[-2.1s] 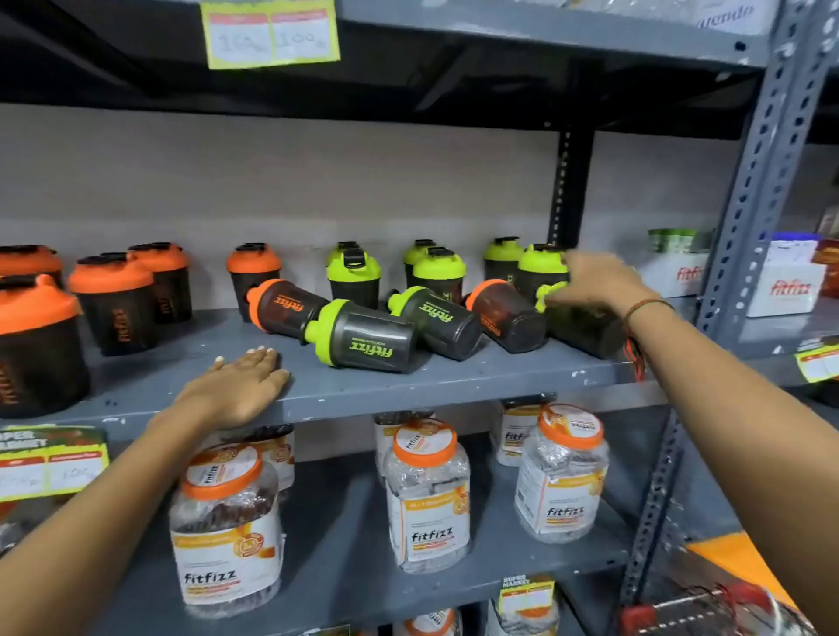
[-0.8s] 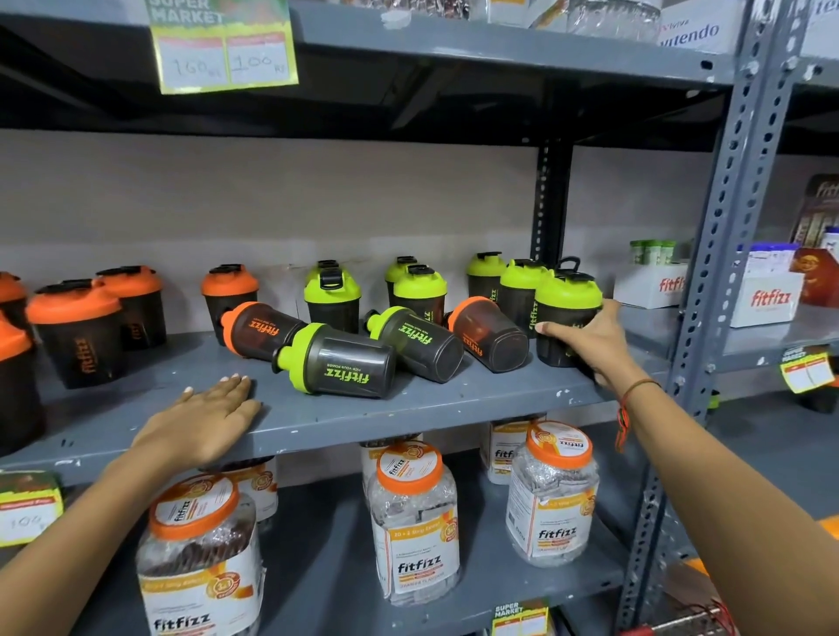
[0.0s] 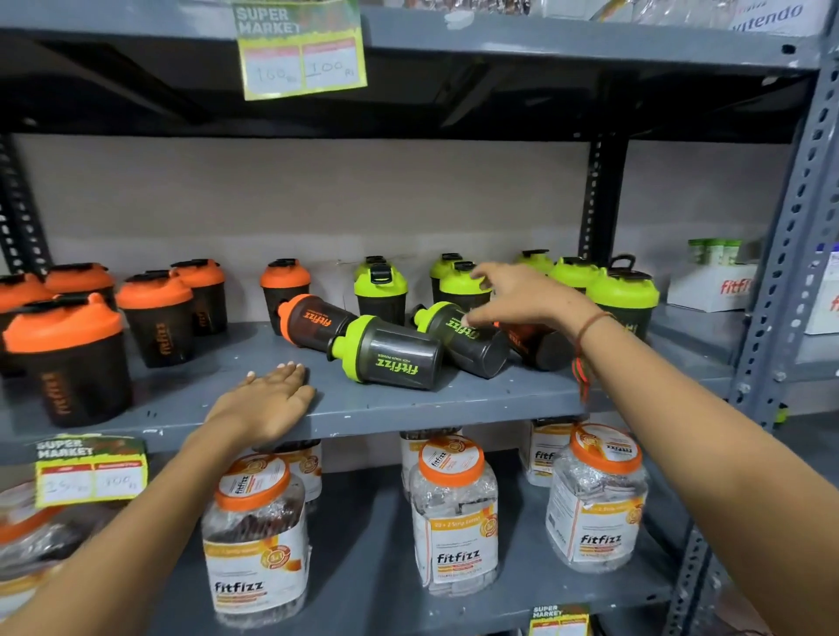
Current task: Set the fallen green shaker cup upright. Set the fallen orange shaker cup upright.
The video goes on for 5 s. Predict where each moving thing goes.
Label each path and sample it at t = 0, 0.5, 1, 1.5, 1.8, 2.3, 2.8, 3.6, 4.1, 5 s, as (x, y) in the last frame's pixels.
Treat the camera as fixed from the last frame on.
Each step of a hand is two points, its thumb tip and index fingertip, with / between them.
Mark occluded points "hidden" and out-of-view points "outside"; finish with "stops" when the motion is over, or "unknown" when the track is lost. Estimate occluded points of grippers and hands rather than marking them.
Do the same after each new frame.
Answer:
green-lidded shaker cup: (464, 338) (460, 336) (478, 298) (477, 330) stops
orange-lidded shaker cup: (537, 344) (537, 344) (537, 344) (537, 344) (537, 344) (537, 344) (537, 337) (460, 182) (228, 292) (249, 349)
left hand: (310, 386)/(301, 362) (310, 384)/(303, 361) (307, 385)/(304, 363) (308, 384)/(302, 362) (309, 384)/(301, 361) (311, 385)/(303, 361) (309, 385)/(302, 361) (281, 395)/(280, 370) (213, 405)/(216, 379) (207, 401)/(216, 375)
right hand: (464, 323)/(472, 279) (455, 362)/(481, 340) (456, 332)/(492, 294) (451, 360)/(498, 324) (453, 369)/(512, 306) (529, 308)/(543, 283) (514, 331)/(539, 299) (477, 183)/(513, 157) (240, 302)/(297, 251) (238, 336)/(270, 271)

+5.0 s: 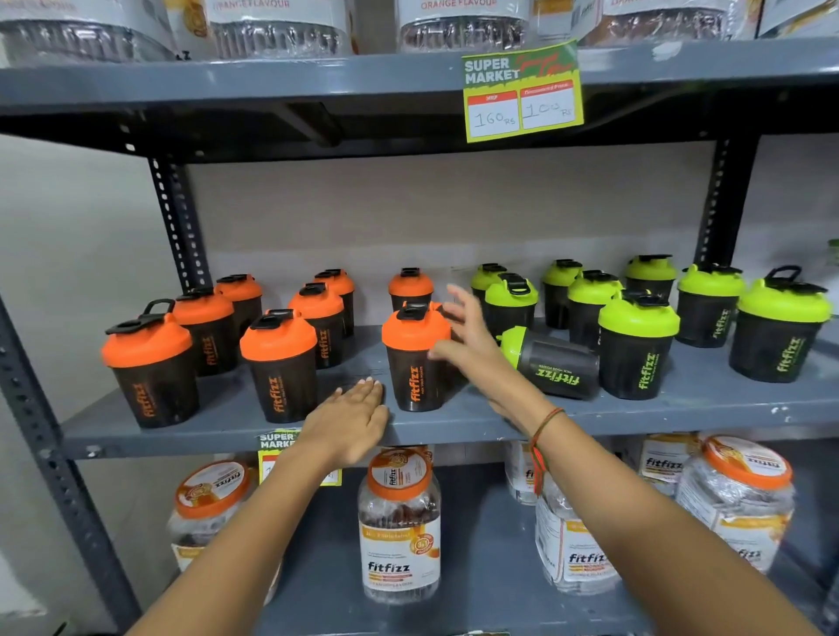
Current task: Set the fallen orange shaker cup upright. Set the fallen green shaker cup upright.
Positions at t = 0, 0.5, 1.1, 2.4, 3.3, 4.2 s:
orange-lidded shaker cup: (452, 361) (452, 361) (456, 336) (420, 299) stops
green-lidded shaker cup: (551, 365) (551, 365) (551, 365) (551, 365) (535, 356) (526, 355)
right hand: (424, 348)/(441, 288) (427, 305)/(437, 282) (425, 309)/(428, 311) (422, 259)/(445, 255) (495, 372)/(499, 319) (522, 309)/(551, 273)

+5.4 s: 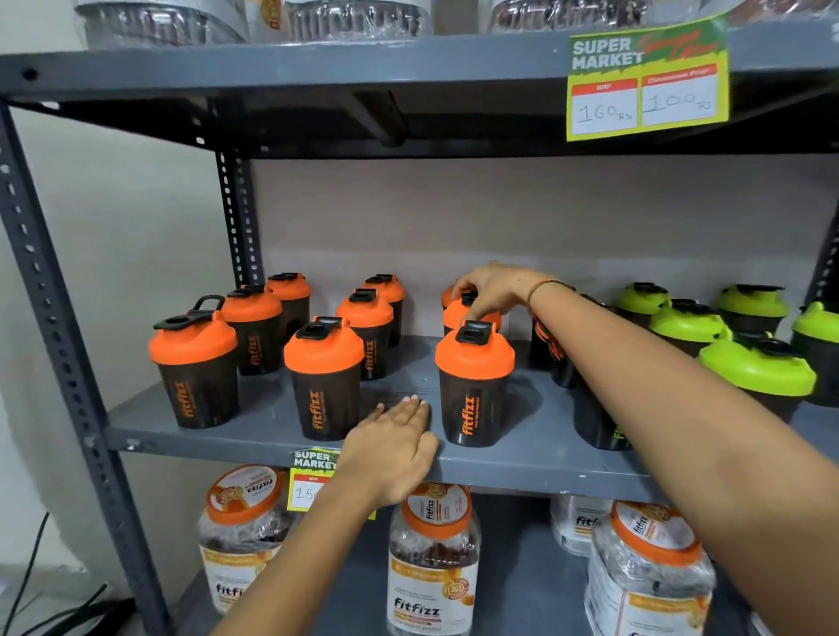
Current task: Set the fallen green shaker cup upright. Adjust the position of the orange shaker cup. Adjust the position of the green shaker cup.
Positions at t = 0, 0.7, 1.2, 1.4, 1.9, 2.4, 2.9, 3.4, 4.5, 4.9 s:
green-lidded shaker cup: (756, 376) (756, 376) (756, 376) (756, 376) (756, 376) (756, 376) (756, 376) (756, 376) (733, 391) (743, 397)
green-lidded shaker cup: (603, 413) (603, 413) (603, 413) (603, 413) (603, 413) (603, 413) (603, 413) (603, 413) (615, 381) (620, 386)
orange-lidded shaker cup: (325, 379) (325, 379) (325, 379) (325, 379) (325, 374) (336, 372) (353, 372) (343, 382) (350, 380) (350, 380)
left hand: (429, 428)/(426, 395) (430, 428)/(425, 397) (418, 434)/(423, 422) (355, 427)/(314, 396) (351, 416)/(313, 396) (358, 407)/(323, 396) (369, 413)/(331, 395) (358, 418)/(298, 382) (676, 438)/(586, 407) (683, 445)/(596, 417)
right hand: (464, 325)/(452, 300) (459, 274)/(471, 248) (464, 366)/(511, 322) (440, 411)/(503, 350) (449, 426)/(492, 394) (451, 427)/(494, 394) (453, 428)/(494, 393) (454, 428)/(504, 366) (713, 430)/(744, 399) (731, 443)/(751, 404)

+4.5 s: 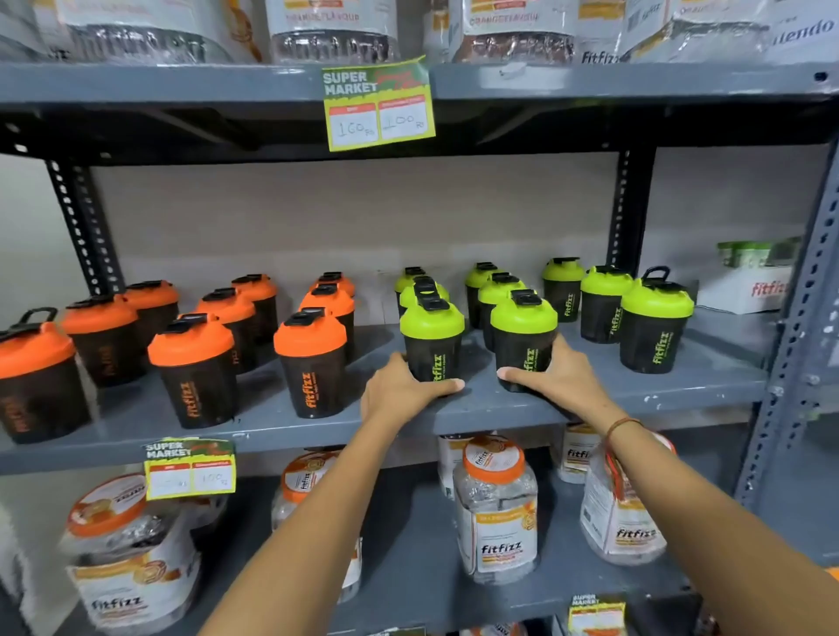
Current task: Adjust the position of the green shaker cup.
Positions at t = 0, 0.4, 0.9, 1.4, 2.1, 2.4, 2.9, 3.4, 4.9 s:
green-lidded shaker cup: (524, 340) (530, 343) (532, 346) (530, 347) (530, 347) (530, 347) (530, 347) (529, 344) (547, 343)
left hand: (467, 378)/(418, 368) (470, 383)/(423, 374) (475, 390)/(423, 361) (432, 414)/(398, 376) (402, 395)/(393, 371) stops
right hand: (499, 369)/(533, 344) (509, 376)/(536, 347) (544, 397)/(548, 330) (526, 270)/(521, 255) (501, 301)/(495, 274) (510, 300)/(502, 274) (574, 249)/(568, 238) (516, 381)/(536, 344) (629, 355)/(682, 322)

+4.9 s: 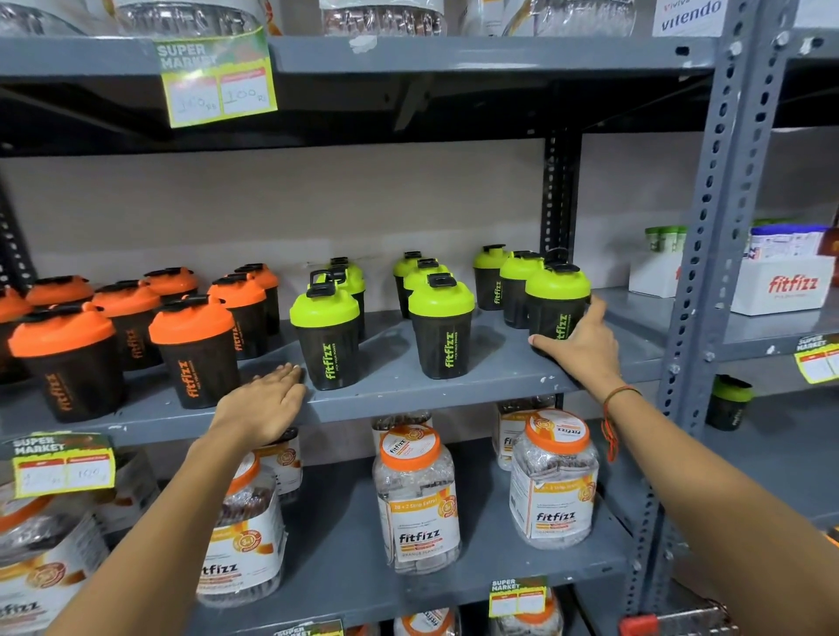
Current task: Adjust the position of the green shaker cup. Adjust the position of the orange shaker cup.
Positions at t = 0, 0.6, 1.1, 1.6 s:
left hand: (295, 382)/(295, 362) (294, 382)/(293, 362) (42, 368)/(43, 344) outside
right hand: (531, 337)/(584, 302) (537, 299)/(619, 271) (239, 306)/(275, 254) outside/(105, 330)

